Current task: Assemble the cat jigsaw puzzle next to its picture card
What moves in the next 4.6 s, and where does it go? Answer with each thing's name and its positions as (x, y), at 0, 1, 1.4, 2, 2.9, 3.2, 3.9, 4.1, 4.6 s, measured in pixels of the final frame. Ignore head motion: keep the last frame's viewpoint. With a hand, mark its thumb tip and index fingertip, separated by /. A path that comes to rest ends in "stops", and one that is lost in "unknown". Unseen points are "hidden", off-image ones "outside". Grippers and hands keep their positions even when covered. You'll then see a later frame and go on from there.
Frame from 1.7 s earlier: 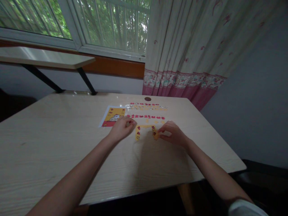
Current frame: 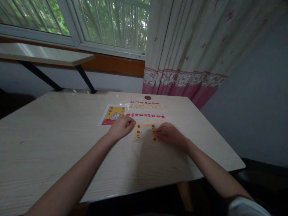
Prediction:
yellow puzzle piece: (147, 119) (147, 119) (148, 119) (147, 118) (148, 125) (148, 125) (149, 126) (149, 127) (138, 139)
left hand: (135, 123)/(135, 125) (137, 131)/(137, 126) (137, 131)/(137, 126) (136, 131)/(137, 127) (147, 128)/(146, 130) (148, 127)/(147, 130) (147, 129)/(146, 132) (141, 130)/(141, 131) (128, 139)/(134, 139)
right hand: (157, 135)/(156, 133) (147, 121)/(147, 119) (148, 122)/(148, 119) (149, 122)/(146, 119) (150, 126)/(152, 125) (152, 126)/(152, 125) (153, 127)/(153, 128) (152, 128)/(152, 129) (142, 141)/(143, 140)

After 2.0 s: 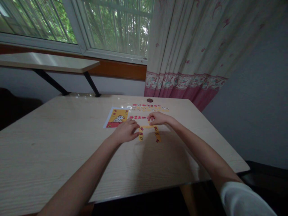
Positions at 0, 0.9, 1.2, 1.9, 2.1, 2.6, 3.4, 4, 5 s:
yellow puzzle piece: (149, 121) (151, 128) (152, 128) (152, 129) (153, 130) (142, 141) (142, 142) (140, 140) (140, 140)
left hand: (140, 133)/(140, 129) (150, 130)/(149, 132) (151, 130)/(149, 132) (150, 131)/(149, 134) (144, 132)/(144, 133) (132, 141)/(138, 142) (133, 145)/(141, 144) (137, 148)/(143, 142) (134, 144)/(139, 138)
right hand: (152, 125)/(149, 121) (153, 128)/(154, 128) (155, 128)/(155, 127) (156, 130)/(156, 130) (155, 130)/(155, 131) (145, 143)/(146, 143) (145, 144)/(145, 144) (159, 142)/(154, 130) (167, 125)/(165, 123)

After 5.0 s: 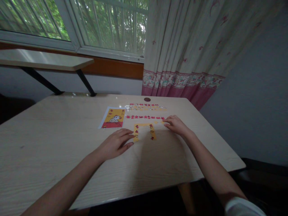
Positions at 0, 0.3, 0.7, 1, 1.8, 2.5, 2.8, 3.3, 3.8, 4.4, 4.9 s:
yellow puzzle piece: (163, 122) (165, 124) (159, 124) (143, 137) (142, 135) (154, 141) stops
left hand: (131, 144)/(135, 138) (131, 141)/(135, 137) (136, 141)/(139, 139) (142, 142)/(142, 142) (138, 135)/(138, 137) (131, 136)/(131, 138) (131, 137)/(131, 137) (131, 137)/(131, 139) (131, 137)/(131, 139) (133, 139)/(136, 133) (134, 139)/(137, 133)
right hand: (165, 125)/(163, 122) (165, 126)/(165, 124) (160, 125)/(159, 126) (144, 138)/(143, 136) (145, 136)/(145, 133) (156, 143)/(156, 140) (157, 144)/(156, 140) (157, 143)/(155, 141) (156, 144)/(153, 141) (154, 139)/(151, 131) (154, 139)/(151, 131)

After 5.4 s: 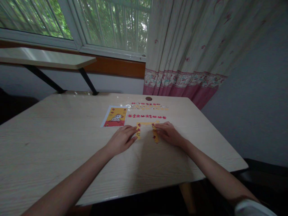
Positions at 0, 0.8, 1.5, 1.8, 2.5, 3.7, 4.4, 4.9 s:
yellow puzzle piece: (158, 122) (160, 125) (144, 136) (142, 135) (141, 136) (138, 142) stops
left hand: (136, 137)/(139, 131) (136, 137)/(139, 132) (141, 139)/(142, 141) (141, 137)/(141, 139) (138, 136)/(138, 139) (130, 144)/(138, 145) (130, 144)/(137, 145) (135, 142)/(139, 140)
right hand: (158, 132)/(154, 127) (163, 127)/(161, 126) (145, 136)/(145, 135) (142, 136)/(143, 136) (143, 138)/(143, 135) (140, 144)/(140, 139) (140, 144)/(139, 143) (157, 133)/(154, 127)

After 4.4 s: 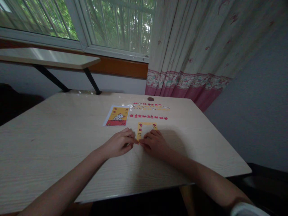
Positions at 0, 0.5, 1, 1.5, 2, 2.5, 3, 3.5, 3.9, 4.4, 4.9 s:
left hand: (131, 144)/(138, 145) (136, 142)/(140, 140) (138, 140)/(140, 138) (134, 142)/(140, 141) (133, 142)/(140, 141) (131, 141)/(140, 139) (133, 141)/(140, 140) (133, 139)/(141, 135) (140, 135)/(142, 125) stops
right hand: (141, 144)/(140, 143) (158, 134)/(155, 127) (156, 137)/(153, 125) (157, 136)/(154, 124) (157, 138)/(154, 125) (157, 138)/(153, 125) (157, 137)/(153, 125) (157, 138)/(153, 125) (157, 138)/(153, 126) (157, 138)/(153, 126) (159, 132)/(156, 124)

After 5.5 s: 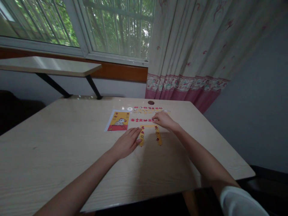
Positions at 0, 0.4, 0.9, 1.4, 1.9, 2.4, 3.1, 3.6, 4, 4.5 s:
red puzzle piece: (153, 120) (154, 123) (149, 140) (146, 136) (146, 137) (142, 147) stops
left hand: (141, 140)/(142, 130) (141, 138)/(143, 133) (145, 142)/(145, 143) (142, 137)/(142, 139) (142, 137)/(142, 141) (131, 149)/(140, 150) (132, 150)/(141, 150) (132, 150)/(140, 150) (132, 148)/(139, 148) (131, 145)/(137, 146)
right hand: (153, 121)/(152, 120) (153, 122)/(153, 123) (149, 139)/(151, 141) (150, 138)/(149, 137) (150, 137)/(150, 138) (146, 148)/(146, 147) (146, 147)/(146, 147) (146, 149)/(144, 148) (149, 143)/(148, 143) (143, 122)/(143, 122)

